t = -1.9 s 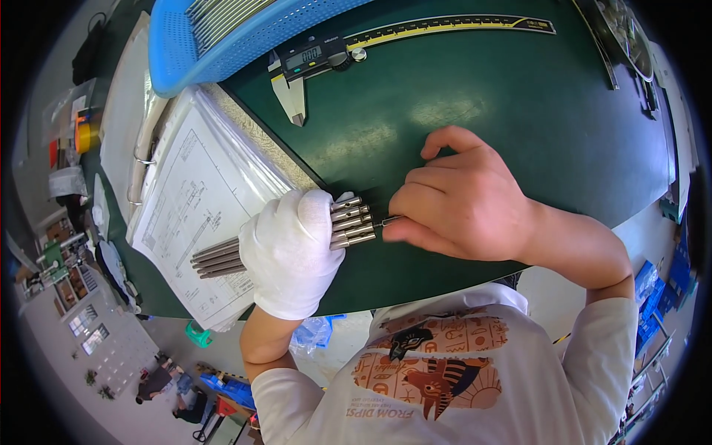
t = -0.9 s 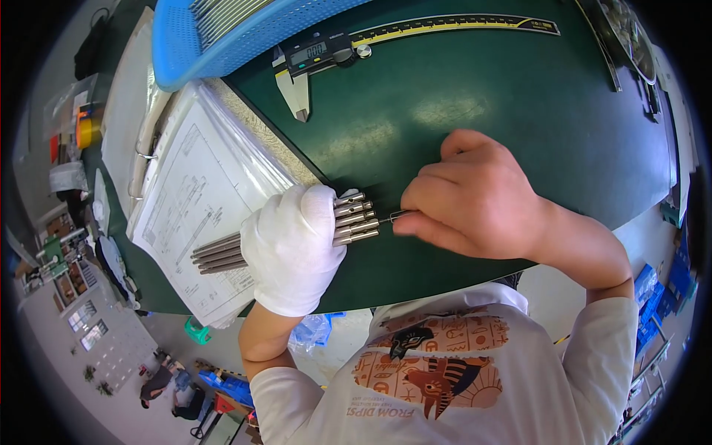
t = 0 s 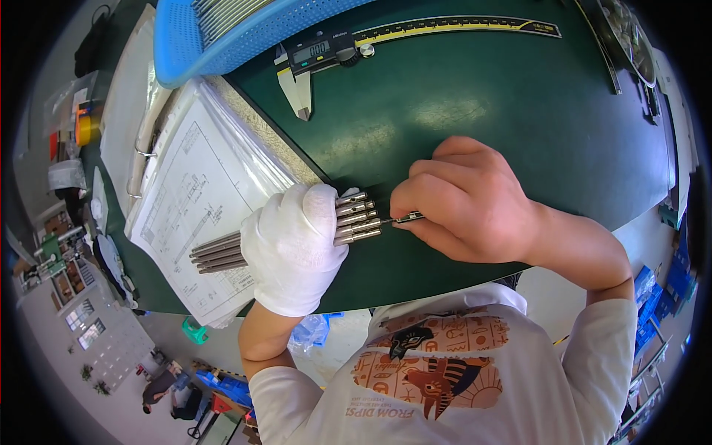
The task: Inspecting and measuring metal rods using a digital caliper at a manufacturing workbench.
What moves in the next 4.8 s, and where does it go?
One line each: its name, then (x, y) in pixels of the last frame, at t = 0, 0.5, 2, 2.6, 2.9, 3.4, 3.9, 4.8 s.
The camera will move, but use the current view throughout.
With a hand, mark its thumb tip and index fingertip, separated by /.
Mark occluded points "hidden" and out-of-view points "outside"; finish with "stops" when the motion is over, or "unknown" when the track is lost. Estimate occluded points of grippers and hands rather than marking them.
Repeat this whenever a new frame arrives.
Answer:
right hand: (409, 216)/(410, 206) (414, 223)/(407, 218) (420, 227)/(436, 205) (413, 233)/(445, 207) (414, 233)/(447, 207) (419, 235)/(441, 206) (421, 231)/(438, 205) (404, 230)/(424, 208)

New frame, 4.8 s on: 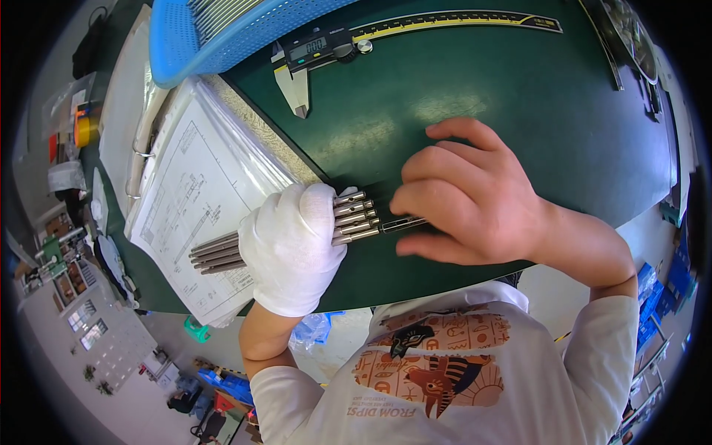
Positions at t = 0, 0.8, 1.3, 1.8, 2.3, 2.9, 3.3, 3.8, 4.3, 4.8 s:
slim thread plug gauge: (411, 222) (407, 221) (389, 226) (406, 223) (412, 220) (397, 218) (388, 217) (409, 211) (399, 213) (418, 210)
right hand: (403, 228)/(424, 206) (404, 233)/(398, 212) (400, 232)/(398, 209) (403, 231)/(402, 210) (404, 235)/(413, 212) (405, 226)/(431, 211) (399, 224)/(418, 208) (403, 221)/(414, 206) (405, 223)/(408, 203) (421, 219)/(436, 197)

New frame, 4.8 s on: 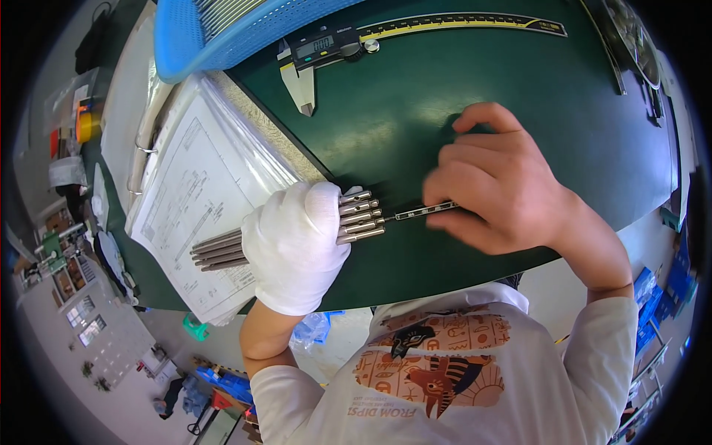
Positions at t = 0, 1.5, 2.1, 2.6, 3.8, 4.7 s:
bundle of steel rods: (287, 236) (282, 236) (300, 218) (306, 206) (286, 233) (287, 240)
slim thread plug gauge: (423, 210) (409, 213) (453, 189) (470, 174) (427, 211) (413, 224)
left hand: (332, 210)/(327, 192) (332, 208)/(326, 197) (368, 196)/(359, 187) (378, 185)/(366, 181) (351, 212)/(342, 208) (352, 204)/(330, 201)
right hand: (426, 219)/(441, 198) (422, 211)/(438, 196) (456, 193)/(470, 184) (461, 181)/(477, 173) (419, 226)/(426, 198) (405, 234)/(405, 210)

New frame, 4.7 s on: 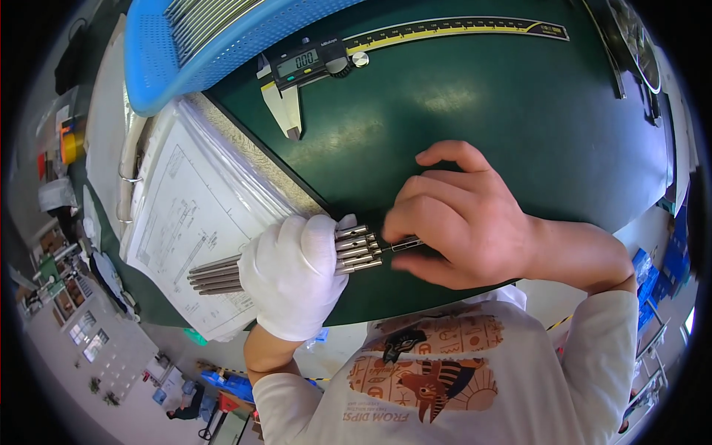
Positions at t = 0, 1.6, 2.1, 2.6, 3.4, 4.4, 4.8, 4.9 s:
slim thread plug gauge: (409, 244) (398, 233) (390, 226) (410, 226) stops
left hand: (346, 221)/(324, 224) (315, 237)/(321, 219) (333, 223)/(321, 220) (318, 229)/(319, 216) (325, 224)/(320, 218) (329, 224)/(321, 218) (332, 222)/(322, 218) (324, 225)/(320, 218)
right hand: (401, 252)/(401, 232) (413, 228)/(400, 222) (395, 238)/(412, 226) (409, 232)/(437, 214) (424, 234)/(443, 209) (423, 232)/(443, 212) (421, 234)/(440, 208) (420, 237)/(443, 209)

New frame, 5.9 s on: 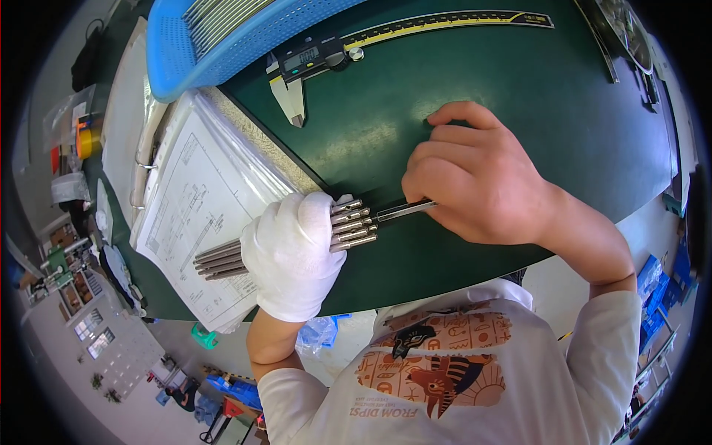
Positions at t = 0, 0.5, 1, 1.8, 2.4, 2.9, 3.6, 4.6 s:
slim thread plug gauge: (405, 209) (397, 211) (378, 217) (399, 210) (413, 205) (395, 204) (393, 204) (411, 197)
right hand: (411, 218)/(422, 191) (394, 223)/(387, 199) (394, 221)/(390, 203) (396, 216)/(394, 198) (410, 225)/(406, 199) (407, 207)/(398, 194) (395, 215)/(406, 199) (415, 200)/(435, 186)

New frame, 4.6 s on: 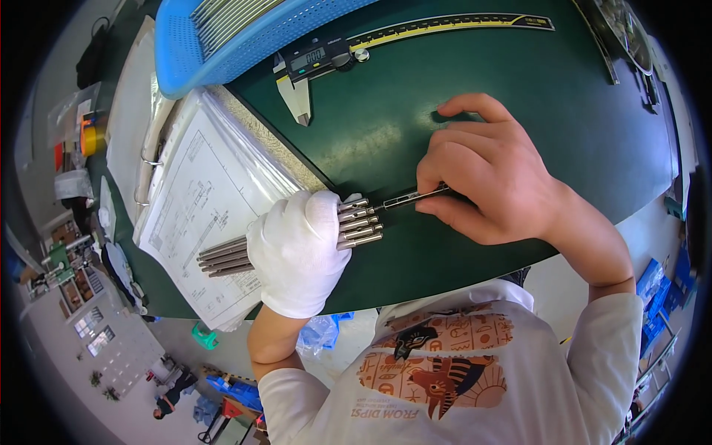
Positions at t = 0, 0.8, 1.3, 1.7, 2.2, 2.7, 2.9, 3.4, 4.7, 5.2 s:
bundle of steel rods: (289, 241) (289, 242) (290, 244) (287, 244) (295, 242) (302, 218) (314, 201) (314, 192) (295, 217) (109, 321)
slim thread plug gauge: (414, 196) (413, 198) (407, 201) (406, 201) (399, 204) (432, 176) (447, 164) (437, 159) (428, 171) hidden
left hand: (334, 215)/(328, 203) (336, 215)/(328, 203) (342, 209)/(328, 205) (337, 213)/(326, 205) (347, 207)/(331, 207) (370, 198)/(358, 191) (381, 182)/(369, 175) (374, 174)/(362, 166) (362, 192)/(349, 189) (51, 298)/(82, 293)
right hand: (418, 199)/(437, 185) (421, 206)/(438, 186) (418, 211)/(429, 186) (405, 209)/(425, 189) (411, 209)/(424, 186) (429, 186)/(418, 172) (443, 168)/(437, 158) (428, 161)/(419, 146) (430, 172)/(441, 174) (424, 198)/(431, 189)

